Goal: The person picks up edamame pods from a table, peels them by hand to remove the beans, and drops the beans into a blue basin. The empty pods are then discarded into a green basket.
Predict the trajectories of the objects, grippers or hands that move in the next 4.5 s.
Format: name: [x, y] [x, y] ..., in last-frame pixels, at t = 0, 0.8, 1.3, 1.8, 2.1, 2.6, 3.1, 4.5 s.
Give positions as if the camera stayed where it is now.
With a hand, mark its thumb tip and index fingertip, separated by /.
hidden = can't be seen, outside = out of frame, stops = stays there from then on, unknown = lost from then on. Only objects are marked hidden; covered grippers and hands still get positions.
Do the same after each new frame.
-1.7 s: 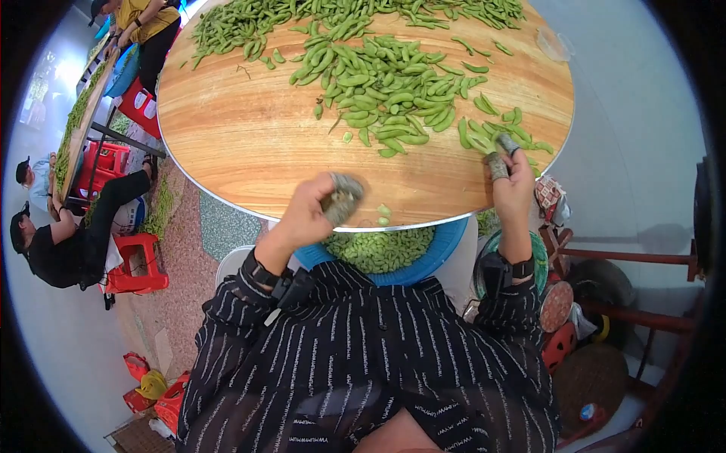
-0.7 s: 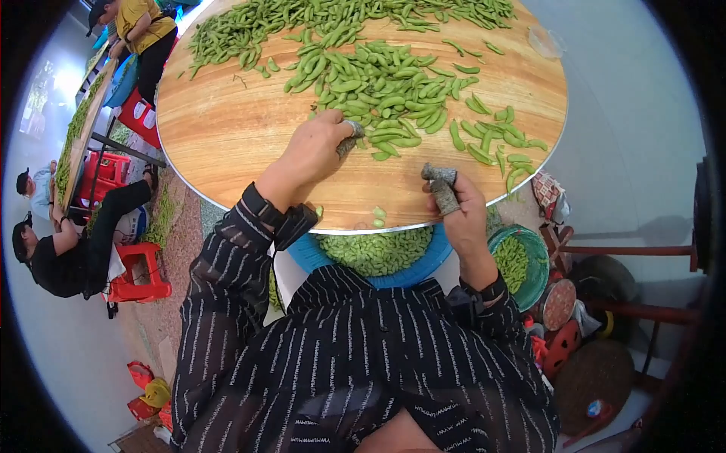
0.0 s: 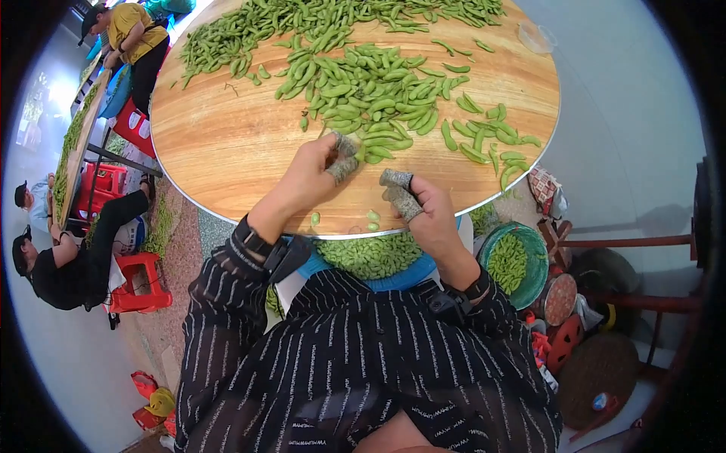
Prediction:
green edamame pod: [360, 152] [373, 198] [375, 191] [367, 188] [369, 190] [367, 192] [364, 193] hidden
left hand: [352, 166]/[354, 156] [360, 207]/[367, 200] [364, 215]/[366, 190] [355, 178]/[359, 189] [359, 197]/[358, 191] [364, 205]/[362, 193] [359, 202]/[356, 196] [369, 234]/[375, 209]
right hand: [394, 200]/[385, 181] [378, 209]/[375, 209] [379, 205]/[373, 197] [376, 205]/[372, 199] [374, 207]/[370, 201] [372, 207]/[368, 202] [370, 208]/[367, 200] [458, 166]/[448, 151]

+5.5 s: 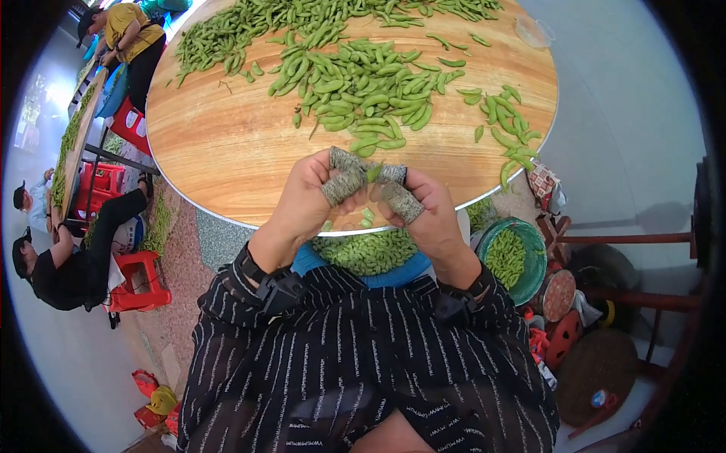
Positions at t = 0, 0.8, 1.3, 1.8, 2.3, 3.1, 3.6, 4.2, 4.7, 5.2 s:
short green edamame pod: [373, 172] [376, 189] [370, 194] [360, 201] [361, 201] [458, 131] stops
green edamame pod: hidden hidden [366, 150] [366, 150] [366, 150] [366, 150] [377, 176] [379, 175] [374, 181] [368, 187]
left hand: [360, 173]/[364, 167] [364, 213]/[361, 187] [360, 205]/[356, 195] [351, 200]/[354, 206] [354, 193]/[353, 193] [354, 145]/[345, 137] [360, 196]/[354, 184] [367, 207]/[361, 189] [366, 223]/[360, 192] [363, 219]/[353, 195]
right hand: [386, 194]/[373, 181] [380, 204]/[372, 195] [373, 207]/[367, 195] [367, 213]/[363, 203] [373, 216]/[367, 205] [445, 175]/[442, 160] [381, 200]/[375, 194] [379, 195]/[375, 191] [372, 201]/[366, 192] [368, 205]/[362, 196]

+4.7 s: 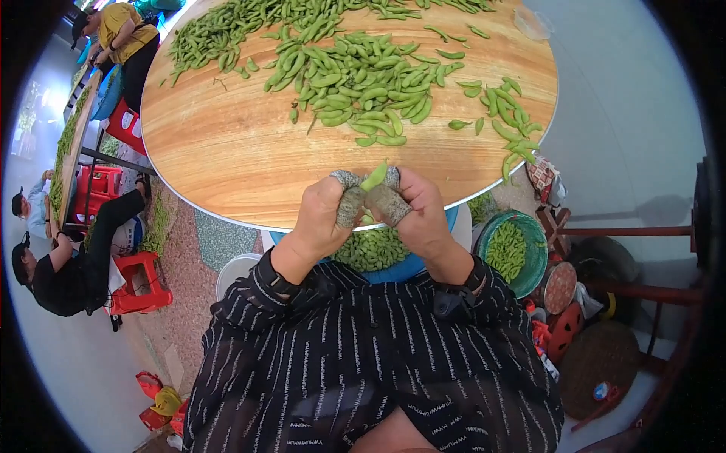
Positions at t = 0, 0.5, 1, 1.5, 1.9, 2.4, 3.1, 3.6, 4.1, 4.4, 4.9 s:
green edamame pod: [374, 177] [369, 183] [361, 194] [360, 189] [383, 181] [443, 113] stops
small edamame pod: hidden hidden hidden hidden hidden hidden [351, 164] [460, 142] stops
long green edamame pod: [391, 140] [391, 140] [391, 140] [391, 140] [391, 140] [391, 140] [391, 140] [391, 140] [401, 125] [388, 139] [377, 129]
left hand: [367, 220]/[360, 189] [364, 216]/[353, 191] [347, 198]/[351, 197] [351, 205]/[351, 199] [358, 199]/[361, 194] [363, 144]/[354, 136] [337, 151]/[336, 144] [386, 154]/[377, 138] [401, 153]/[391, 141] [390, 134]/[383, 127] [370, 135]/[373, 122]
right hand: [373, 198]/[367, 188] [369, 202]/[363, 193] [371, 215]/[366, 201] [381, 215]/[382, 202] [397, 199]/[395, 186] [447, 168]/[448, 149] [378, 177]/[376, 173] [474, 152]/[472, 133] [424, 175]/[424, 153] [423, 170]/[422, 145] [398, 137]/[393, 128]

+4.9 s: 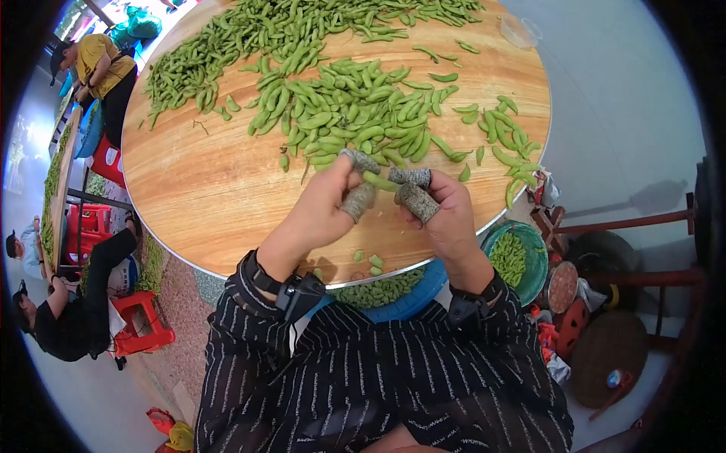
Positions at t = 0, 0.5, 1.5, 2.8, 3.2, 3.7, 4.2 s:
long green edamame pod: [381, 182] [384, 177] [399, 190] [380, 238] [458, 176] stops
curved green edamame pod: hidden hidden hidden hidden hidden [370, 163] [379, 231]
left hand: [374, 190]/[375, 173] [381, 196]/[369, 185] [394, 215]/[382, 206] [365, 255]/[376, 250] [395, 318]/[395, 308] [377, 173]/[354, 171] [377, 262]/[363, 244]
right hand: [405, 189]/[398, 178] [403, 196]/[393, 186] [403, 210]/[397, 198] [400, 243]/[396, 242] [470, 184]/[466, 175] [449, 218]/[447, 201] [394, 238]/[383, 234]

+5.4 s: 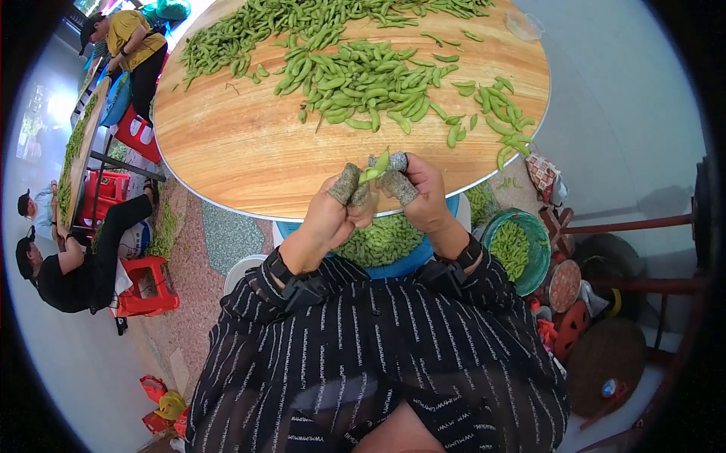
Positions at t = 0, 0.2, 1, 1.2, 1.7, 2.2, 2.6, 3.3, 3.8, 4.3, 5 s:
curved green edamame pod: [377, 168] [371, 170] [374, 178] [365, 181] [364, 183] [363, 178] [368, 169] [370, 167] [389, 156] [385, 161] [391, 167]
left hand: [345, 170]/[363, 188] [373, 177]/[369, 175] [361, 197]/[370, 192] [358, 190]/[370, 185] [360, 187]/[367, 178] [358, 178]/[364, 168] [361, 175]/[366, 164] [360, 170]/[362, 158] [360, 174]/[363, 162] [370, 177]/[370, 176] [377, 186]/[369, 184]
right hand: [385, 179]/[379, 169] [383, 181]/[375, 169] [384, 190]/[381, 189] [385, 198]/[381, 183] [382, 203]/[383, 189] [378, 191]/[373, 180] [384, 186]/[376, 175] [382, 179]/[373, 173] [403, 157]/[396, 157] [394, 168]/[385, 170] [388, 183]/[380, 174]

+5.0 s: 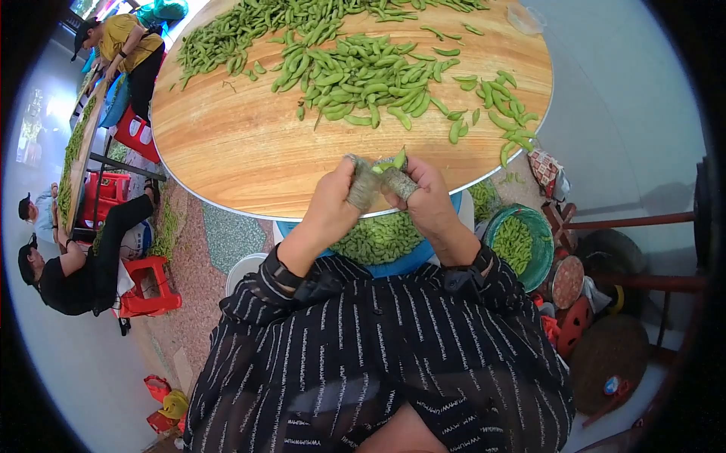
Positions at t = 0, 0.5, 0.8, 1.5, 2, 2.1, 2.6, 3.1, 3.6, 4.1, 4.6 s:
curved green edamame pod: [391, 164] [383, 174] [394, 165] [376, 175] [350, 179] [356, 183] [365, 197] [374, 189] [370, 192] [368, 194] [429, 144]
left hand: [378, 184]/[369, 183] [365, 174]/[367, 179] [339, 162]/[343, 158] [383, 190]/[384, 179] [358, 191]/[348, 185] [362, 198]/[351, 188] [354, 217]/[363, 205] [373, 208]/[369, 195] [374, 201]/[362, 188] [360, 184]/[353, 179] [346, 192]/[349, 185]
right hand: [388, 181]/[380, 172] [384, 188]/[375, 179] [394, 177]/[388, 171] [386, 203]/[382, 190] [380, 193]/[370, 175] [377, 195]/[366, 180] [380, 203]/[374, 200] [385, 194]/[381, 192] [381, 197]/[377, 194] [380, 200]/[381, 197] [448, 138]/[444, 130]

